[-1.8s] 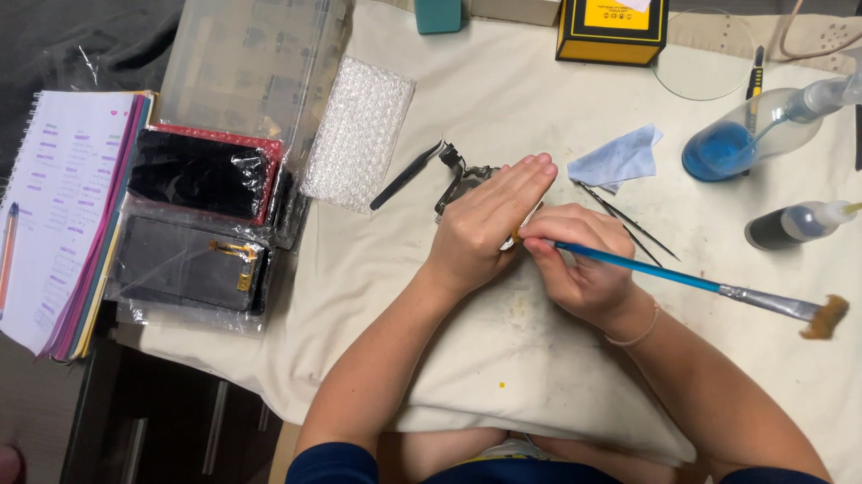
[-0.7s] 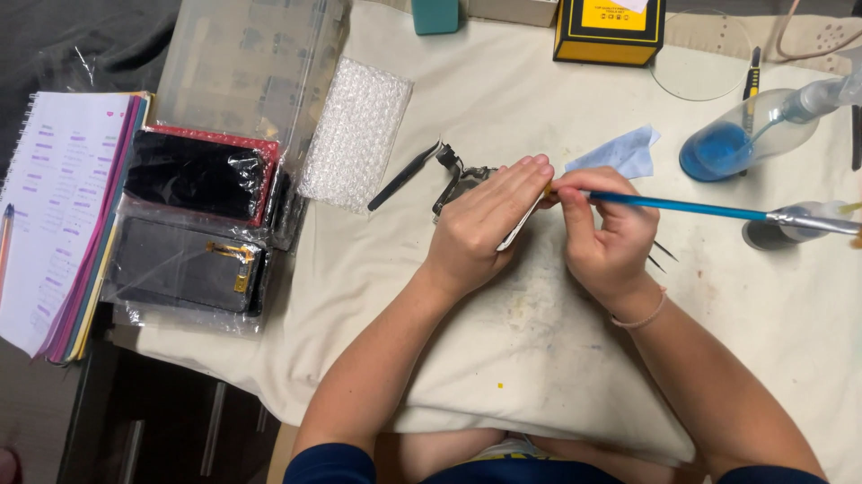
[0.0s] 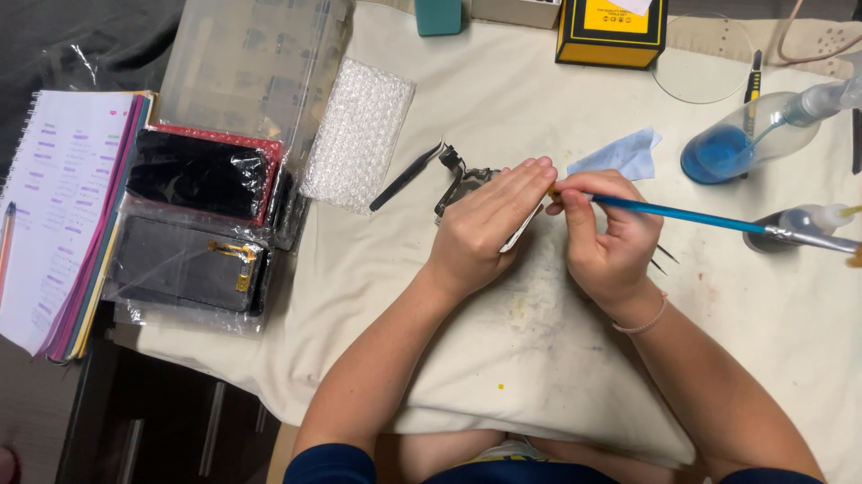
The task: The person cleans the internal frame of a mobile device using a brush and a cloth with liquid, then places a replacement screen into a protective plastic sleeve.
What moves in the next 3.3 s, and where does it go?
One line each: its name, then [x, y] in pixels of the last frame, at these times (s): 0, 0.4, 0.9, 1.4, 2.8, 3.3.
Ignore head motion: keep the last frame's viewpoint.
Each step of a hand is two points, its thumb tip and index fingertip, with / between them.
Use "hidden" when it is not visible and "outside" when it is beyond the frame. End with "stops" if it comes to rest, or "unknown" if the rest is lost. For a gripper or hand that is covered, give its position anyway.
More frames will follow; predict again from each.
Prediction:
cracked white phone screen: [521, 221] [520, 220] [517, 221] [517, 220] [541, 252] [544, 258]
blue double-ended brush: [700, 219] [692, 233] [671, 262] [640, 287] [765, 317] [765, 317]
left hand: [542, 203]/[558, 173] [536, 199]/[557, 171] [540, 202]/[556, 169] [542, 201]/[558, 168] [532, 188]/[535, 194] [533, 331]/[523, 203]
right hand: [570, 183]/[558, 185] [553, 201]/[546, 201] [533, 223]/[526, 220] [514, 245]/[509, 242] [557, 295]/[558, 274] [692, 168]/[851, 151]

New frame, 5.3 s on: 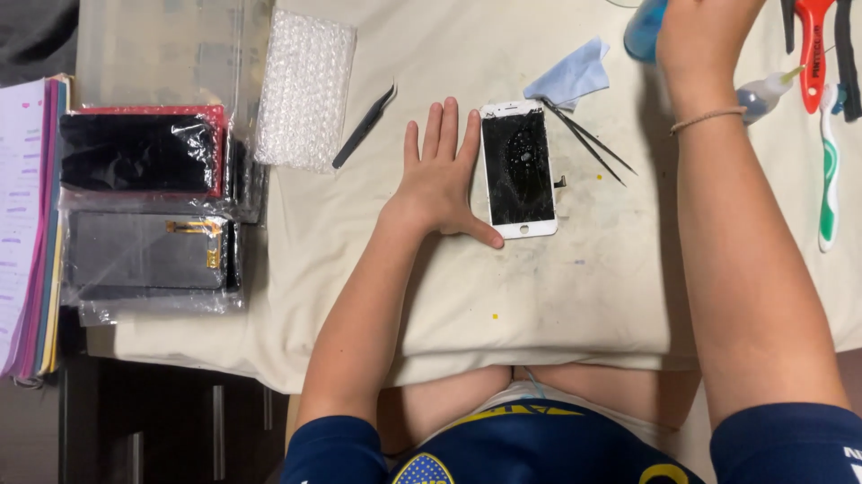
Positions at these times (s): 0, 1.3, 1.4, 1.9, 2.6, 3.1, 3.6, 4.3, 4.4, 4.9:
light blue cloth: [571, 75] [528, 130] [535, 123] [515, 115] [501, 131] [501, 141] [512, 175] [517, 189] [509, 222] [537, 192]

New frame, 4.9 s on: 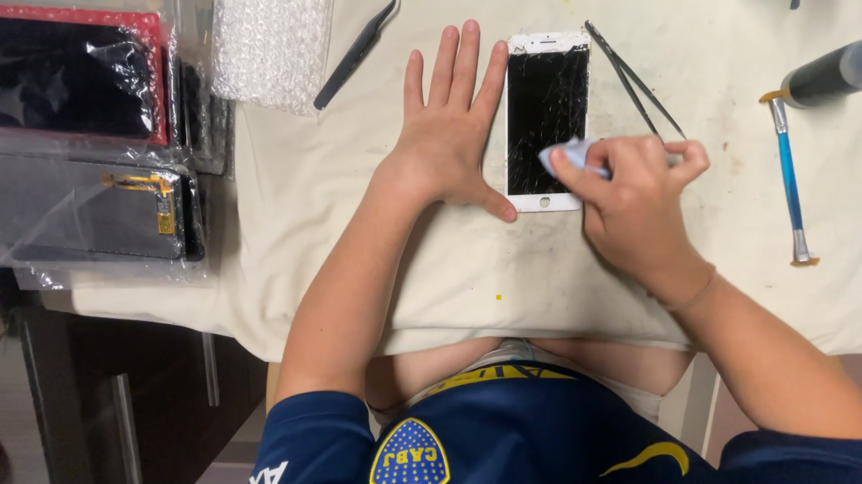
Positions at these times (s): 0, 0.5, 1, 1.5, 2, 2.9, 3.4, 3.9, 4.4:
light blue cloth: [567, 156] [573, 202] [581, 158] [588, 62] [598, 46] [534, 69] [517, 59] [514, 84] [522, 89]
right hand: [603, 170]/[542, 161] [611, 220]/[552, 206] [609, 172]/[566, 164] [608, 108]/[569, 63] [609, 80]/[584, 35] [554, 83]/[533, 55] [531, 113]/[510, 40] [526, 137]/[499, 77] [508, 146]/[502, 102]

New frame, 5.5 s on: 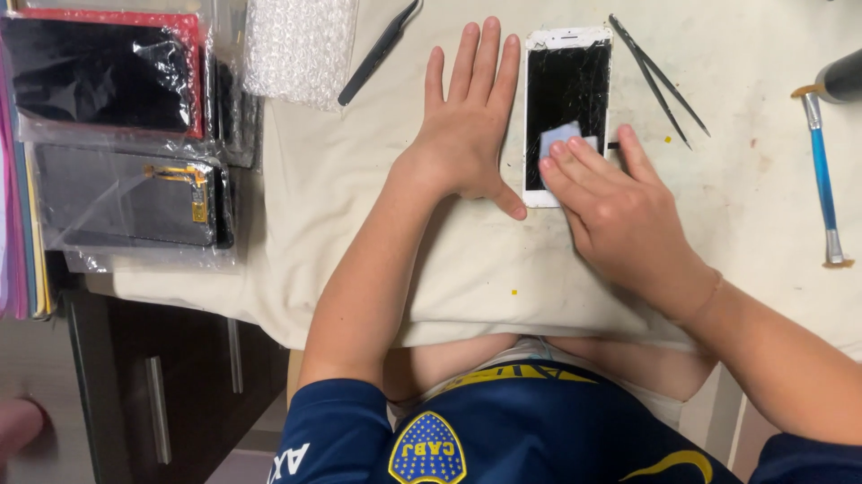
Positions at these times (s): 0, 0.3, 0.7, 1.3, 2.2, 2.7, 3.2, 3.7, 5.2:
light blue cloth: [562, 140] [554, 185] [540, 100] [564, 48] [579, 108] [561, 23] [547, 27] [539, 79] [593, 122]
right hand: [566, 192]/[545, 170] [571, 232]/[538, 206] [552, 144]/[522, 121] [566, 94]/[548, 57] [599, 148]/[562, 119] [580, 73]/[545, 38] [565, 72]/[535, 35] [550, 132]/[518, 103] [595, 174]/[570, 144]

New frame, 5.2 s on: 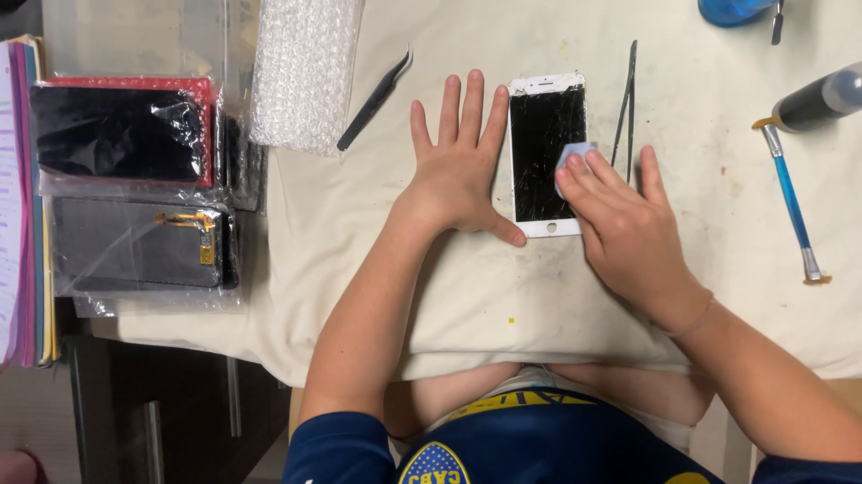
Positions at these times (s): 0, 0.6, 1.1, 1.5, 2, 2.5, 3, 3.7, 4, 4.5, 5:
light blue cloth: [575, 159] [563, 198] [573, 90] [573, 76] [556, 78] [521, 101] [520, 106] [533, 165] [529, 159] [522, 177] [533, 211]
right hand: [581, 206]/[556, 179] [576, 239]/[549, 217] [574, 124]/[560, 107] [574, 98]/[555, 89] [552, 92]/[533, 94] [529, 112]/[505, 108] [535, 128]/[506, 121] [523, 167]/[529, 181] [523, 169]/[526, 184] [529, 181]/[528, 201] [533, 209]/[540, 233]

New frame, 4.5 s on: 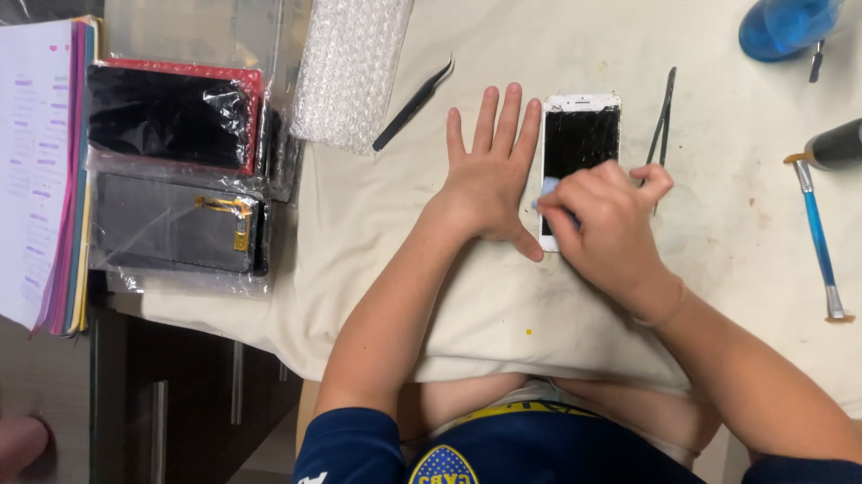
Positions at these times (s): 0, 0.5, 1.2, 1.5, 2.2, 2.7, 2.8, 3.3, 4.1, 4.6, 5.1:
light blue cloth: [551, 191] [559, 225] [560, 220] [564, 230] [586, 243] [600, 234] [602, 244] [611, 200] [607, 131] [597, 116] [591, 113]
right hand: [557, 195]/[554, 215] [559, 223]/[564, 247] [567, 219]/[563, 244] [572, 226]/[570, 250] [589, 233]/[589, 257] [609, 229]/[608, 250] [609, 233]/[607, 256] [615, 200]/[616, 222] [621, 120]/[618, 136] [592, 170]/[595, 145] [598, 168]/[582, 138]

